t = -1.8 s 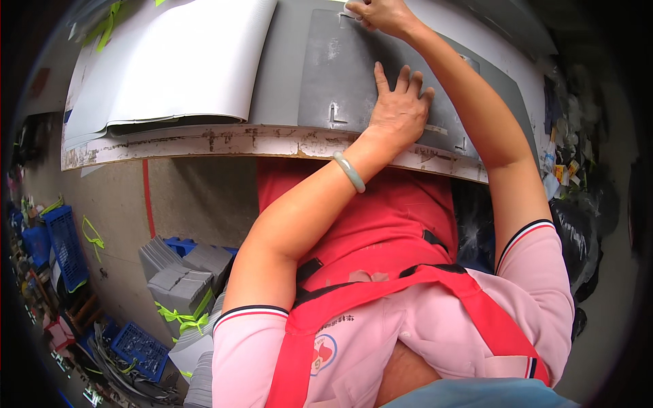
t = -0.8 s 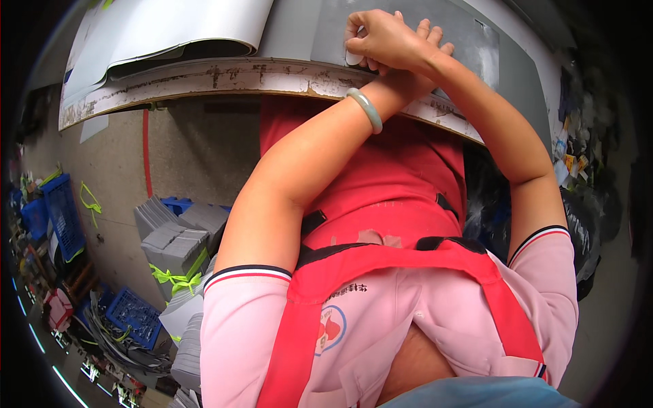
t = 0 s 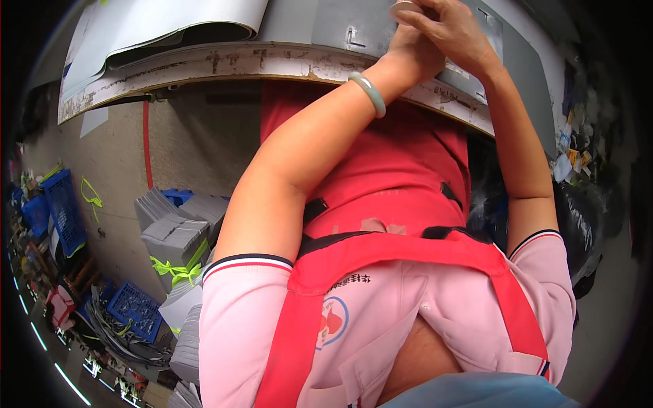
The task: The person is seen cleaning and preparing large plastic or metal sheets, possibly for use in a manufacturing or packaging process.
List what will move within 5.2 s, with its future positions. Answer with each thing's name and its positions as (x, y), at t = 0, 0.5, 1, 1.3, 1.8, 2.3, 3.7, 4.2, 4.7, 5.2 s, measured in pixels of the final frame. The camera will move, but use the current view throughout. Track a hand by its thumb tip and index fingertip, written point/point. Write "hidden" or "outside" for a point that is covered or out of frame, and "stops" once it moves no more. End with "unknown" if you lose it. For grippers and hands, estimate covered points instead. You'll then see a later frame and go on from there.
dark gray slotted template: (383, 15) (448, 26) (471, 42) (438, 31) (470, 29) (446, 12) (434, 25) (429, 32) (431, 38) (432, 43)
white round chalk: (402, 9) (518, 55) hidden hidden hidden (535, 78) (509, 57) hidden hidden hidden
gray sheet with white backing: (290, 20) (290, 20) (315, 1) (307, 4) (354, 14) (298, 31) outside stops
left hand: (443, 38)/(449, 23) (451, 45)/(450, 32) (409, 66)/(418, 51) (405, 60)/(404, 54) (491, 103)/(497, 100) (499, 24)/(501, 25) (124, 6)/(114, 6) (360, 52)/(362, 34) (364, 52)/(370, 42) (367, 53)/(375, 44)
right hand: (406, 18)/(406, 13) (520, 53)/(512, 52) (519, 43)/(510, 33) (516, 44)/(507, 35) (550, 70)/(538, 49) (535, 81)/(529, 74) (510, 60)/(501, 56) (495, 49)/(497, 59) (500, 53)/(503, 63) (502, 53)/(504, 63)

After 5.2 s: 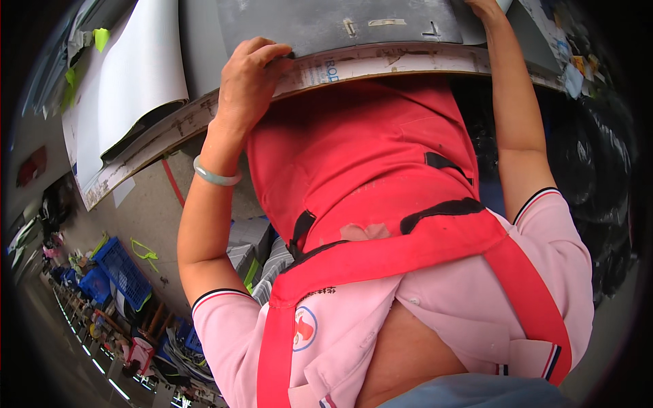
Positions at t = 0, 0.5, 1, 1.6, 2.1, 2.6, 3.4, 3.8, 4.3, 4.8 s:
dark gray slotted template: (342, 10) (336, 10) (335, 7) outside outside stops
white round chalk: hidden hidden hidden hidden (430, 30) (442, 26) outside outside outside outside
left hand: (285, 61)/(287, 49) (281, 62)/(283, 52) (283, 61)/(283, 50) (374, 3)/(365, 5) (367, 1)/outside (364, 3)/outside (363, 9)/outside (371, 7)/outside (363, 8)/outside (372, 9)/outside
right hand: outside outside outside outside (438, 31)/(431, 25) (440, 21)/(446, 23) outside outside outside outside

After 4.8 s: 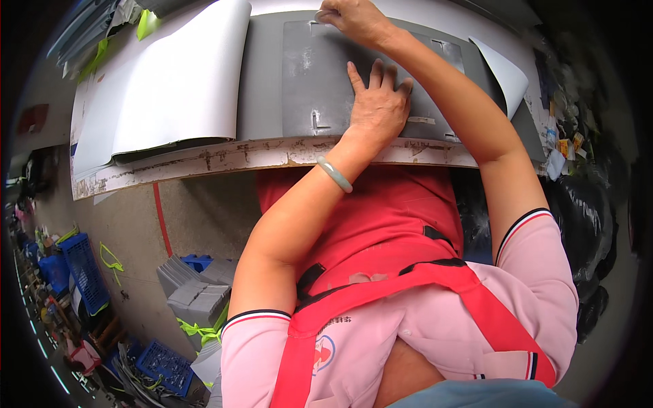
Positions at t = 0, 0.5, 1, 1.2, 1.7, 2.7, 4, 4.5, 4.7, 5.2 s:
dark gray slotted template: (357, 82) (357, 82) (357, 82) (357, 82) (357, 82) (357, 82) (520, 56) (456, 38) (436, 42) (401, 58)
white round chalk: (323, 15) (322, 9) (327, 38) (324, 101) (322, 105) (449, 59) (562, 121) (529, 82) (520, 75) (488, 66)
gray sheet with white backing: (262, 80) (262, 80) (262, 80) (262, 80) (262, 80) (262, 80) (356, 35) (176, 85) (196, 76) (181, 83)
left hand: (405, 98)/(408, 79) (406, 97)/(406, 79) (408, 97)/(406, 80) (408, 93)/(410, 75) (412, 96)/(409, 73) (406, 91)/(404, 74) outside (104, 139)/(101, 141) (114, 142)/(110, 145) (117, 147)/(113, 144)
right hand: (318, 16)/(321, 14) (316, 8)/(322, 8) (325, 36)/(324, 41) (319, 93)/(322, 92) (319, 113)/(317, 109) (456, 58)/(455, 59) (564, 120)/(551, 108) (532, 85)/(515, 75) (519, 75)/(500, 65) (489, 68)/(469, 59)

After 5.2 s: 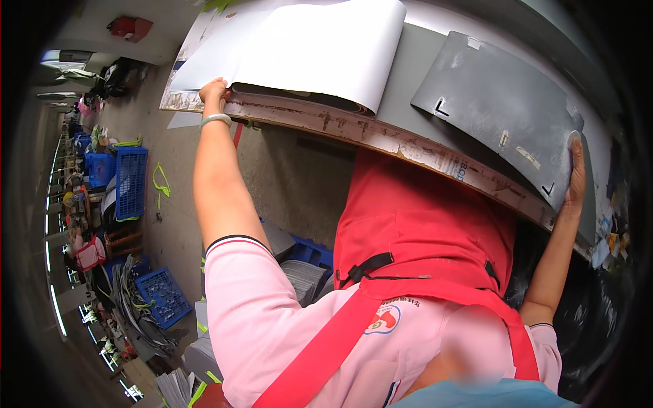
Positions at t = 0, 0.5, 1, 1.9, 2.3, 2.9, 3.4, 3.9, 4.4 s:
dark gray slotted template: (510, 107) (500, 103) (490, 109) (479, 126) (477, 122) (479, 121) (497, 123) (489, 107) (489, 107)
white round chalk: (574, 140) (564, 129) (549, 124) hidden hidden hidden hidden (532, 180) (540, 182)
left hand: (226, 78)/(223, 75) (199, 88)/(192, 83) (433, 114)/(436, 106) (432, 137)/(432, 130) (427, 138)/(429, 131) (433, 140)/(432, 132) (500, 130)/(496, 127) (503, 131)/(508, 120) (504, 131)/(508, 119)
right hand: (575, 141)/(562, 128) (561, 128)/(554, 124) (550, 124)/(549, 125) (548, 124)/(547, 127) (545, 125)/(544, 127) (545, 125)/(546, 125) (554, 133)/(554, 136) (532, 182)/(532, 177) (538, 175)/(540, 171)

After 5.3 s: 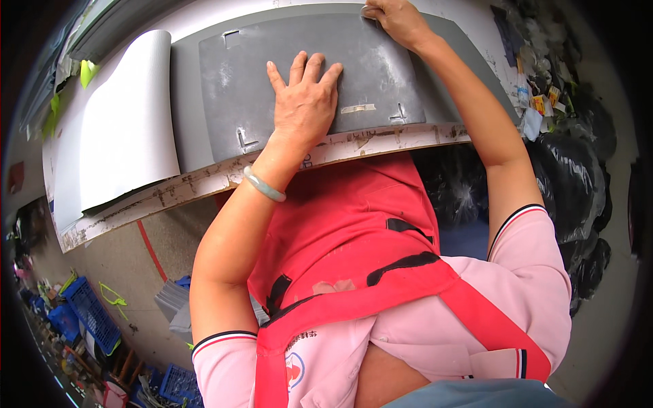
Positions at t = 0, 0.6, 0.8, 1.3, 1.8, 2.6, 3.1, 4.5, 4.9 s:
dark gray slotted template: (316, 61) (316, 61) (316, 61) (316, 61) (316, 61) (316, 61) (316, 61) (379, 37) (319, 56)
white round chalk: (368, 11) (380, 16) outside (233, 20) (236, 23) (263, 116) (255, 124) hidden hidden
gray sheet with white backing: (189, 107) (189, 107) (189, 107) (189, 107) (189, 107) (189, 107) (189, 107) (189, 107) (208, 122)
left hand: (330, 85)/(337, 66) (332, 84)/(337, 64) (336, 83)/(341, 63) (342, 82)/(342, 61) (342, 80)/(340, 62) (347, 82)/(340, 64) (348, 77)/(341, 55) (353, 153)/(364, 138) (286, 130)/(288, 114)
right hand: (369, 10)/(371, 10) (379, 14)/(377, 10) outside (229, 25)/(232, 21) (233, 16)/(238, 18) (249, 116)/(253, 104) (255, 125)/(255, 112) (419, 18)/(392, 15) (420, 22)/(395, 17)

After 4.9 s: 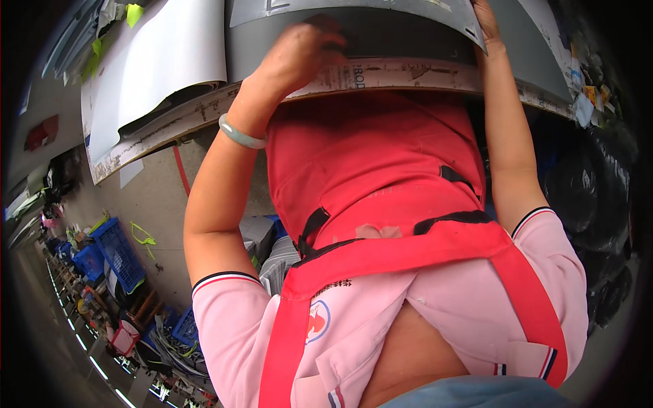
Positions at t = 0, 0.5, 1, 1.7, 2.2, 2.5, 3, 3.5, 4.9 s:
dark gray slotted template: (367, 3) (361, 5) (351, 7) (348, 5) outside (332, 10) (377, 4) (384, 15) (364, 23)
white round chalk: hidden hidden hidden hidden hidden outside (480, 9) (475, 7) hidden
gray sheet with white backing: (255, 46) (249, 49) (272, 55) (254, 64) (290, 45) (524, 30) (183, 40) (170, 57) (166, 59)
left hand: (334, 57)/(337, 44) (328, 57)/(333, 46) (410, 62)/(410, 42) (358, 56)/(371, 33) (466, 40)/(476, 34) outside (87, 96)/(89, 93) (114, 133)/(123, 146) (299, 69)/(300, 59)
right hand: outside outside outside outside outside outside (484, 8)/outside (472, 1)/outside outside

